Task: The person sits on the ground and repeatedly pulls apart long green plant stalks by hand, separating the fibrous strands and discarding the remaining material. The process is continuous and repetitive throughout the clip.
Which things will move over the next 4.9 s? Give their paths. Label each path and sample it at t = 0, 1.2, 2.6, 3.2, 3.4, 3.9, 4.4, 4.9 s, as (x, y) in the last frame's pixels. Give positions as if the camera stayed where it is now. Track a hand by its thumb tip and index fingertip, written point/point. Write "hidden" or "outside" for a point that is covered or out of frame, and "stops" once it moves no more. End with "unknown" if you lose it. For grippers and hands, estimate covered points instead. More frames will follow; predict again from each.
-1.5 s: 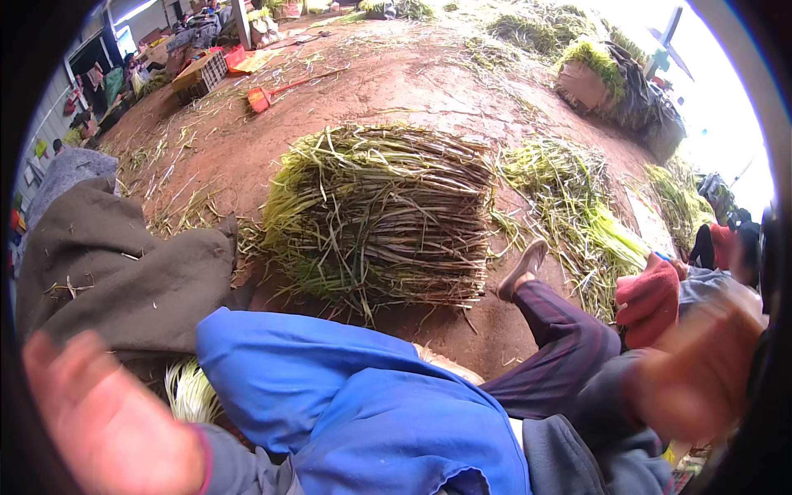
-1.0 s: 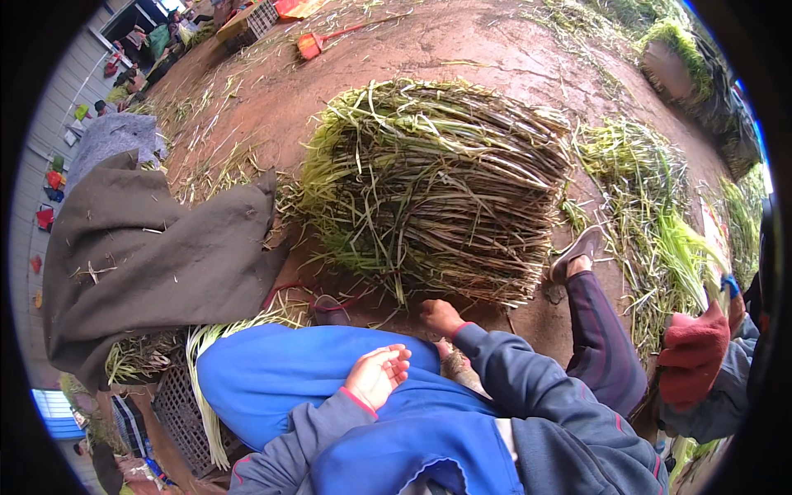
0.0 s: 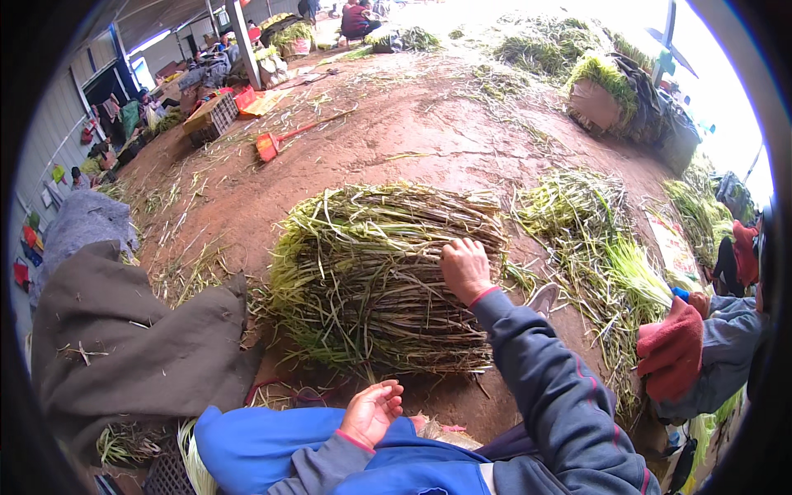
long green plant stalk: (427, 251) (387, 368) (561, 275) (419, 358) (415, 364) (400, 395) (266, 360) hidden
left hand: (386, 389)/(392, 383) (384, 381)/(390, 377) (343, 378)/(349, 384) (373, 432)/(381, 438) (344, 450)/(355, 456) (323, 478)/(332, 488) (168, 432)/(184, 443) (353, 372)/(367, 370)
right hand: (447, 258)/(448, 257) (396, 368)/(391, 369) (619, 214)/(600, 215) (433, 336)/(429, 339) (441, 337)/(435, 339) (450, 322)/(438, 343) (458, 364)/(468, 367) (469, 289)/(474, 289)

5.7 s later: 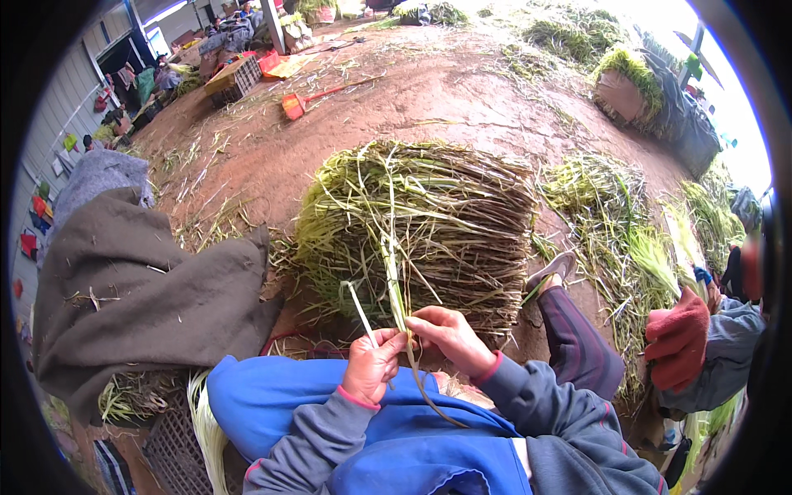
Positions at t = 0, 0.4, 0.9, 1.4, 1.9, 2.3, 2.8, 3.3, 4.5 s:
bunch of pale peeled stalks: (365, 322) (326, 312) (363, 308) (356, 306) (376, 304) (390, 315) (324, 307) (369, 327) (342, 315)
long green plant stalk: (398, 307) (374, 269) (400, 298) (410, 305) (526, 224) (400, 258) hidden hidden hidden
long green plant stalk: hidden hidden hidden hidden hidden hidden (421, 230) (397, 317) (384, 317)
left hand: (400, 335)/(406, 336) (354, 307)/(365, 309) (406, 321)/(405, 323) (394, 320)/(396, 324) (390, 334)/(385, 335) (402, 329)/(421, 335) (372, 309)/(381, 310) (401, 333)/(408, 336) (376, 311)/(380, 311)
right hand: (412, 323)/(409, 326) (457, 326)/(458, 327) (420, 312)/(422, 305) (430, 265)/(424, 268) (559, 104)/(528, 113) (402, 243)/(399, 258) (457, 250)/(463, 250) (414, 352)/(421, 344) (440, 348)/(437, 353)

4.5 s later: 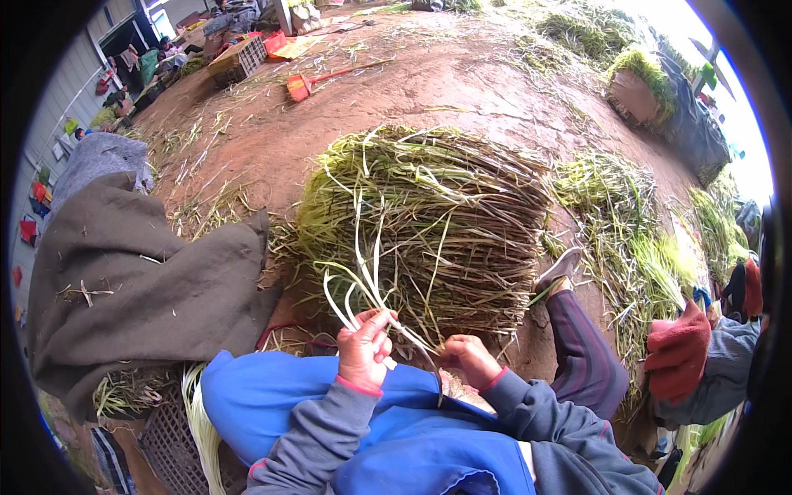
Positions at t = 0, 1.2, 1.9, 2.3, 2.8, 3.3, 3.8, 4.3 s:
bunch of pale peeled stalks: (344, 316) (378, 306) (242, 284) (353, 311) (369, 326) (349, 317) (358, 314) (373, 317)
long green plant stalk: (389, 317) (557, 229) (316, 181) hidden hidden hidden hidden hidden
long green plant stalk: hidden hidden (451, 188) (451, 234) (414, 315) (388, 306) (398, 299) (440, 305)
left hand: (380, 312)/(385, 313) (393, 341)/(386, 344) (224, 305)/(256, 285) (390, 310)/(397, 311) (406, 339)/(415, 341) (386, 319)/(394, 321) (397, 319)/(404, 320) (411, 323)/(410, 326)
right hand: (444, 349)/(441, 355) (621, 128)/(604, 134) (481, 200)/(478, 199) (467, 259)/(477, 257) (426, 385)/(431, 374) (430, 326)/(429, 327) (493, 313)/(499, 304) (444, 292)/(442, 291)

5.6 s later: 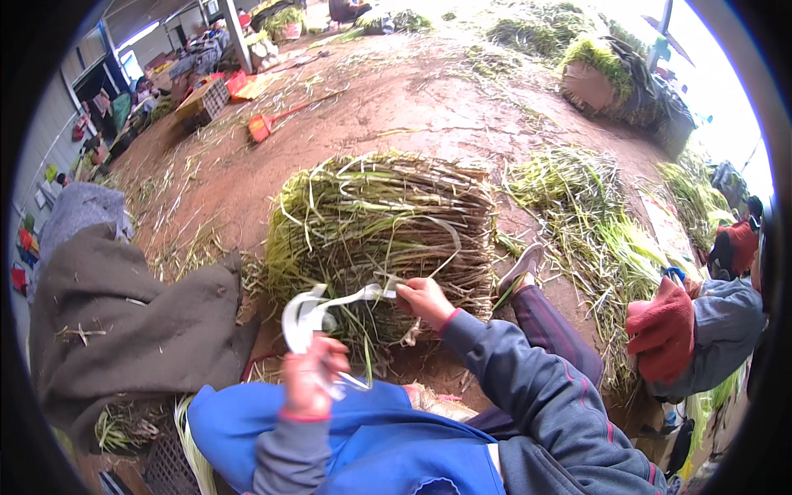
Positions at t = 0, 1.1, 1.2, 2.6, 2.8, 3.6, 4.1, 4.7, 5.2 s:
bunch of pale peeled stalks: (302, 332) (334, 340) (333, 341) (329, 334) (336, 335) (296, 325) (279, 327) (342, 335) (309, 343)
long green plant stalk: hidden (363, 324) (362, 325) (409, 253) (420, 243) (339, 340) (339, 339) hidden hidden
left hand: (318, 342)/(334, 352) (364, 342)/(371, 344) (364, 344)/(371, 346) (356, 361)/(354, 366) (353, 368)/(342, 366) (319, 320)/(327, 321) (292, 312)/(300, 315) (358, 338)/(374, 351) (322, 328)/(337, 332)
right hand: (398, 282)/(402, 295) (391, 390)/(397, 384) (390, 394)/(397, 389) (417, 215)/(414, 221) (431, 179)/(425, 186) (405, 371)/(408, 379) (477, 337)/(479, 314) (374, 374)/(383, 378) (436, 238)/(438, 234)

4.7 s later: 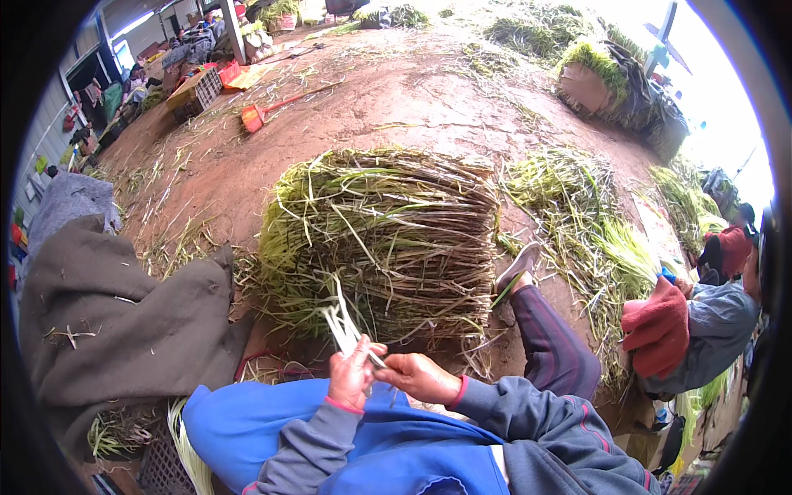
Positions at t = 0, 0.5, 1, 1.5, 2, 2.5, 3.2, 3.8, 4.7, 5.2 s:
bunch of pale peeled stalks: (346, 334) (310, 342) (344, 345) (350, 353) (330, 346) (344, 345) (338, 335) (353, 343) (334, 340) (348, 347)
long green plant stalk: hidden (409, 224) (374, 313) (378, 332) (358, 326) (375, 321) (441, 286) (387, 304) (361, 311) (361, 297)
left hand: (364, 337)/(380, 351) (323, 327)/(339, 331) (374, 344)/(380, 346) (377, 356)/(384, 359) (358, 343)/(365, 345) (375, 347)/(379, 347) (346, 360)/(345, 365) (391, 351)/(389, 349) (355, 336)/(367, 334) (363, 346)/(382, 337)
right hand: (380, 374)/(389, 378) (441, 235)/(443, 230) (405, 378)/(411, 370) (388, 346)/(386, 347) (451, 353)/(455, 350) (385, 333)/(381, 334) (487, 229)/(474, 230) (388, 296)/(385, 304) (424, 316)/(414, 326) (389, 374)/(390, 393)

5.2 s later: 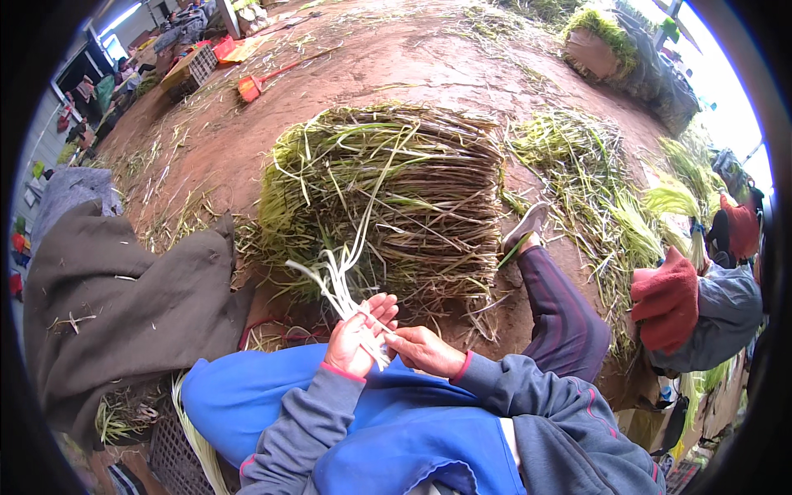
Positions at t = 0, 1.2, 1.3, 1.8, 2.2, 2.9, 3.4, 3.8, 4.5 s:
bunch of pale peeled stalks: (346, 307) (334, 296) (338, 300) (351, 302) (361, 303) (358, 316) (354, 315) (283, 293) (342, 307)
long green plant stalk: hidden (403, 212) (398, 226) (390, 293) (397, 279) (396, 317) (389, 316) (347, 307) hidden
left hand: (362, 306)/(382, 295) (362, 301)/(377, 299) (367, 301)/(381, 300) (383, 308)/(392, 308) (395, 313)/(402, 315) (391, 319)/(403, 322) (386, 321)/(393, 323) (303, 283)/(313, 284) (353, 300)/(372, 302)
right hand: (389, 335)/(390, 355) (424, 219)/(428, 221) (418, 238)/(424, 238) (435, 373)/(438, 369) (411, 270)/(401, 285) (413, 351)/(411, 361) (405, 308)/(407, 311) (507, 338)/(514, 326) (380, 343)/(388, 358)

